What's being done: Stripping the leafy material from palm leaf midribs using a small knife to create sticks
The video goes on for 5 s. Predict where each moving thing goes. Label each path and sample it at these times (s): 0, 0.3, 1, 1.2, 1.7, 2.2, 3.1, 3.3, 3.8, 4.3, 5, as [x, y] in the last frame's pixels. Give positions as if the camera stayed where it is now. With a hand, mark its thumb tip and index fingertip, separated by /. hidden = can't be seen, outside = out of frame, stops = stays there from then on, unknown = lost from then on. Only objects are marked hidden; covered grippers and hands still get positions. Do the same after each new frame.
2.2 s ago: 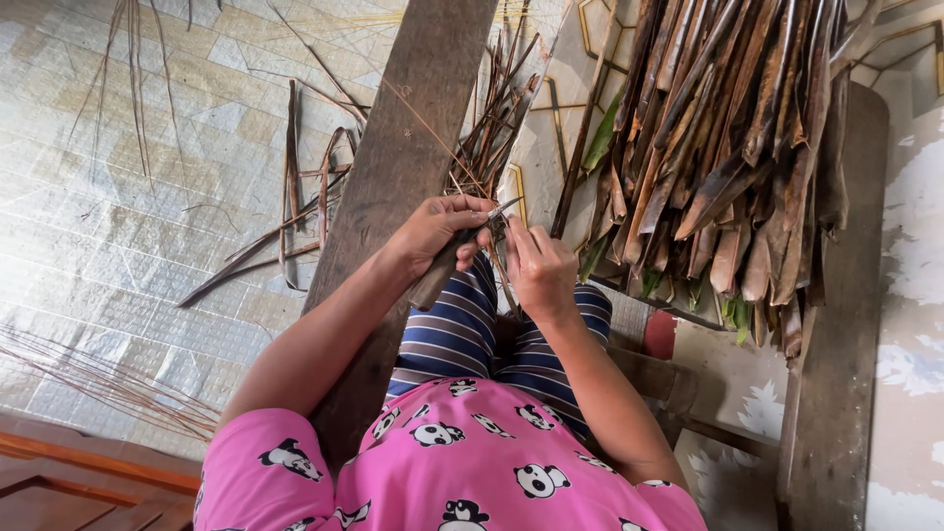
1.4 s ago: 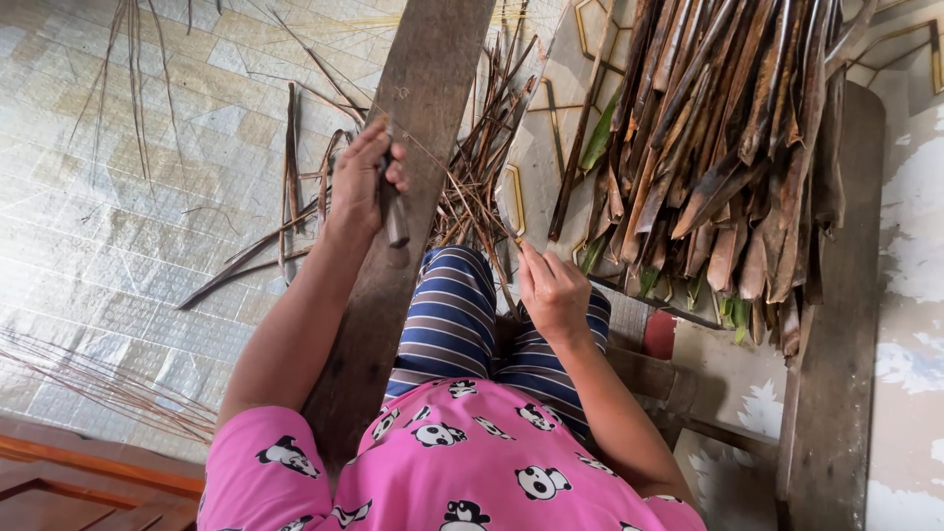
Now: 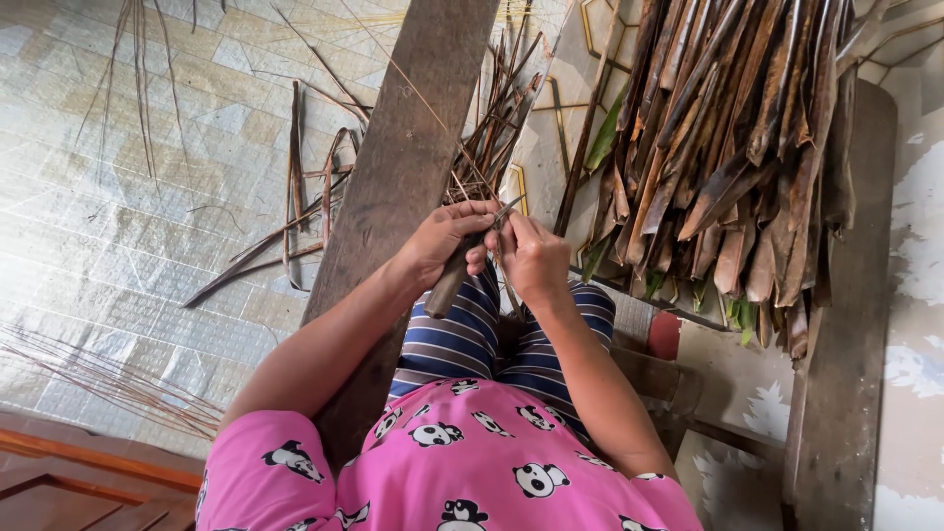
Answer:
small knife with wooden handle: [463, 260] [460, 253] [431, 224] [392, 191] [455, 247] [444, 238] [447, 244] [421, 221] [467, 259] [410, 202] [450, 245]
thin palm midrib stick: [440, 122] [436, 129] [444, 146] [424, 147] [452, 108] [457, 130] [459, 126] [447, 139] [460, 121] [438, 136] [434, 139]
left hand: [495, 219]/[501, 207] [489, 214]/[494, 209] [453, 182]/[457, 180] [400, 147]/[403, 138] [485, 214]/[493, 203] [476, 205]/[484, 198] [479, 210]/[487, 200] [447, 178]/[455, 167] [500, 224]/[511, 209] [417, 155]/[422, 139] [479, 208]/[490, 199]
right hand: [505, 223]/[503, 225] [500, 224]/[502, 223] [505, 244]/[505, 241] [504, 259]/[500, 263] [507, 224]/[495, 234] [506, 241]/[493, 254] [514, 238]/[501, 241] [511, 254]/[499, 258] [524, 230]/[523, 222] [518, 244]/[520, 236] [518, 235]/[518, 224]

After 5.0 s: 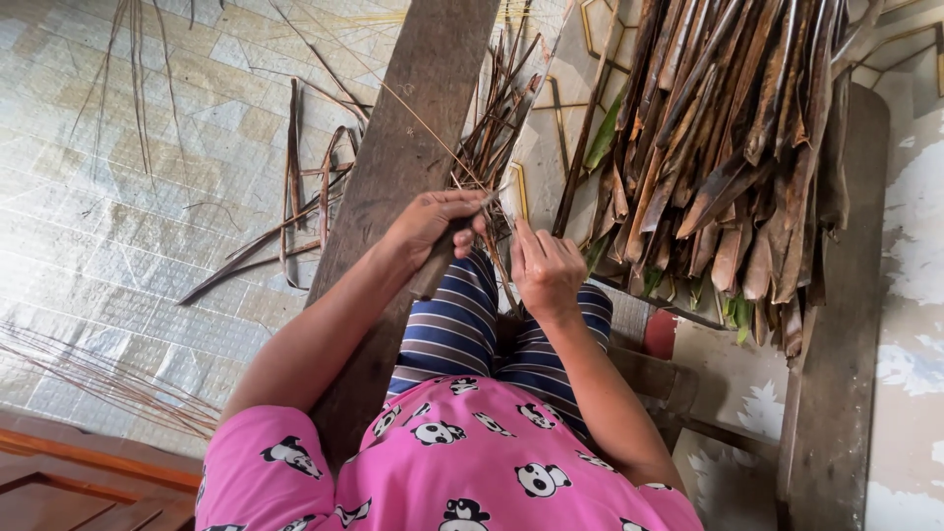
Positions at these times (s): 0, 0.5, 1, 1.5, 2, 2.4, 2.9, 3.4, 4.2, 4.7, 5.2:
small knife with wooden handle: [448, 242] [438, 216] [454, 241] [473, 252] [455, 240] [452, 225] [465, 252] [460, 245] [448, 232] [457, 245] [448, 234]
thin palm midrib stick: [434, 136] [462, 117] [440, 122] [458, 118] [459, 127] [465, 104] [440, 127] [449, 116] [438, 120] [454, 114] [457, 118]
left hand: [478, 205]/[489, 196] [451, 168]/[461, 155] [478, 197]/[488, 185] [498, 217]/[506, 201] [478, 199]/[487, 185] [468, 185]/[477, 166] [497, 215]/[503, 207] [492, 207]/[496, 201] [475, 196]/[485, 188] [490, 210]/[498, 197] [482, 201]/[490, 194]
right hand: [516, 233]/[516, 221] [527, 232]/[528, 227] [519, 233]/[519, 230] [518, 228]/[507, 240] [517, 231]/[506, 232] [509, 236]/[497, 244] [507, 225]/[508, 218] [504, 226]/[504, 221] [505, 218]/[504, 208] [505, 219]/[492, 227] [506, 231]/[493, 243]

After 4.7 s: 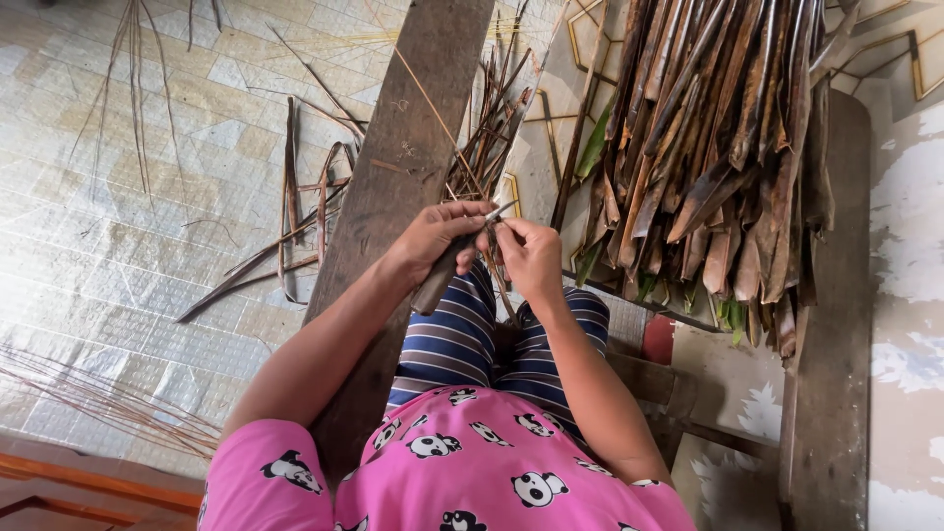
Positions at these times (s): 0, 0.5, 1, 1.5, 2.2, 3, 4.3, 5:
small knife with wooden handle: [451, 255] [443, 246] [440, 245] [434, 240] [450, 252] [447, 238] [451, 247] [444, 247]
thin palm midrib stick: [445, 128] [448, 133] [458, 128] [450, 138] [435, 143] [694, 220] [570, 355] [556, 360]
left hand: [483, 221]/[491, 208] [475, 212]/[483, 205] [468, 211]/[477, 197] [455, 200]/[464, 187] [478, 221]/[486, 209] [461, 197]/[473, 190] [474, 205]/[482, 194] [473, 219]/[482, 189]
right hand: [498, 229]/[486, 237] [499, 241]/[487, 252] [507, 239]/[497, 245] [504, 247]/[494, 249] [506, 236]/[502, 232] [530, 219]/[528, 214] [532, 255]/[530, 237] [506, 245]/[494, 239]

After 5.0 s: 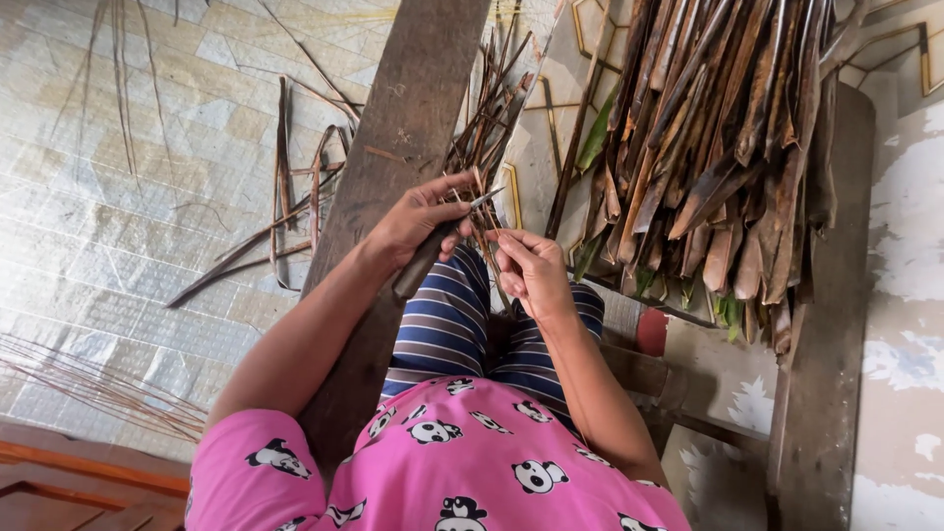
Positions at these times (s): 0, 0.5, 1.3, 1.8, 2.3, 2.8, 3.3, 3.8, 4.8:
small knife with wooden handle: [437, 237] [423, 231] [439, 237] [427, 228] [410, 207] [440, 236] [418, 210] [437, 243] [432, 239]
left hand: [467, 209]/[477, 177] [456, 191]/[462, 172] [471, 205]/[473, 162] [456, 187]/[462, 167] [420, 157]/[426, 142] [471, 201]/[469, 151] [431, 163]/[441, 157] [474, 210]/[486, 200] [468, 204]/[477, 200]
right hand: [500, 237]/[488, 230] [496, 245]/[484, 240] [498, 229]/[489, 221] [494, 241]/[486, 236] [493, 252]/[482, 250] [500, 223]/[495, 210] [499, 252]/[488, 246] [500, 233]/[490, 226] [497, 239]/[484, 237]

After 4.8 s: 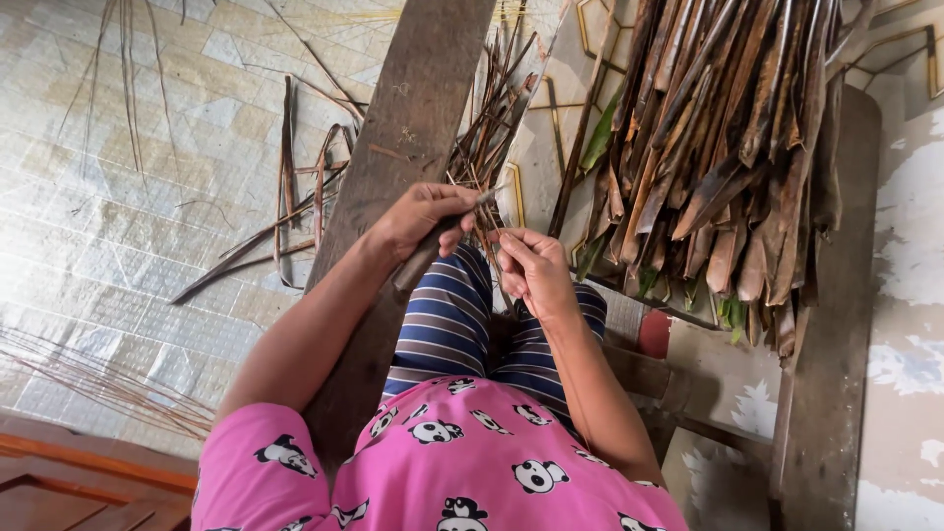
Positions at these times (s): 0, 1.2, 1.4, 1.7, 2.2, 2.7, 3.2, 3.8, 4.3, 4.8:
small knife with wooden handle: [437, 236] [437, 229] [429, 223] [430, 217] [427, 220] [421, 212] [418, 218] [443, 216] [266, 125] [140, 222]
thin palm midrib stick: [555, 354] [544, 345] [553, 349] [547, 348] [556, 352] [556, 355] [545, 339] [525, 300] [368, 179] [129, 147]
left hand: [473, 202]/[482, 198] [452, 201]/[466, 167] [445, 196]/[456, 160] [444, 178]/[452, 150] [408, 140]/[454, 179] [455, 185]/[444, 167] [463, 202]/[447, 200] [476, 222]/[480, 209] [280, 111]/[279, 107] [154, 203]/[150, 194]
right hand: [501, 236]/[489, 234] [489, 234]/[483, 225] [511, 216]/[506, 207] [499, 221]/[494, 213] [518, 219]/[517, 212] [502, 220]/[501, 216] [495, 237]/[494, 230] [485, 247]/[483, 242] [529, 310]/[520, 301] [642, 343]/[627, 339]

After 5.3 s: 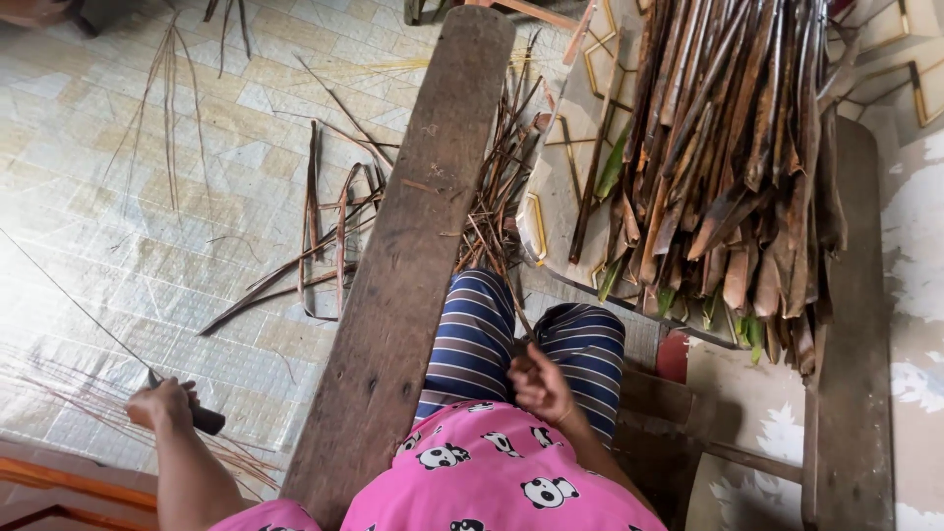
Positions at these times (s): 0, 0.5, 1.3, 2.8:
small knife with wooden handle: [183, 404] [208, 452] [218, 430] [443, 273]
thin palm midrib stick: [77, 302] [94, 405] [105, 405] [116, 366]
left hand: [174, 383]/[171, 382] [145, 462]/[185, 447] [183, 417]/[192, 412] [447, 227]/[472, 230]
right hand: [530, 345]/[514, 362] [537, 339]/[520, 356] [519, 348]/[512, 352] [381, 242]/[371, 183]

